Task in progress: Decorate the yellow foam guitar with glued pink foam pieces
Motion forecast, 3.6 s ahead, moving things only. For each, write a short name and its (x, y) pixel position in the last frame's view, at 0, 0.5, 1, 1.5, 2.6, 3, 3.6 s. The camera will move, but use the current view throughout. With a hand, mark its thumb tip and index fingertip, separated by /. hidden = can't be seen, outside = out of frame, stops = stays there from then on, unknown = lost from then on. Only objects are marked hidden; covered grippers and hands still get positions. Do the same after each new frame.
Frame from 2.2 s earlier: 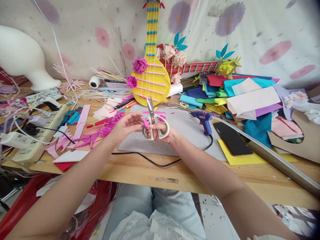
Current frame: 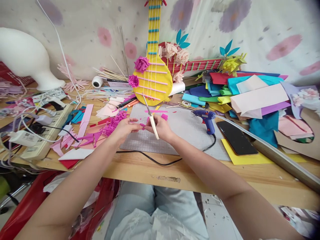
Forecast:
white-handled scissors: (151, 118) (151, 118) (152, 126) (151, 126) (146, 126) (146, 127) (150, 124)
small pink foam piece: (142, 126) (141, 126) (139, 123) (138, 123) (132, 124) (132, 124) (134, 126)
left hand: (144, 127)/(138, 120) (142, 125)/(135, 120) (141, 125)/(131, 119) (140, 125)/(130, 120) (133, 126)/(121, 121) (134, 127)/(121, 121) (135, 126)/(123, 122)
right hand: (143, 129)/(149, 124) (144, 129)/(151, 124) (150, 136)/(157, 130) (151, 134)/(158, 129) (144, 136)/(152, 130) (145, 136)/(153, 130) (147, 131)/(155, 130)

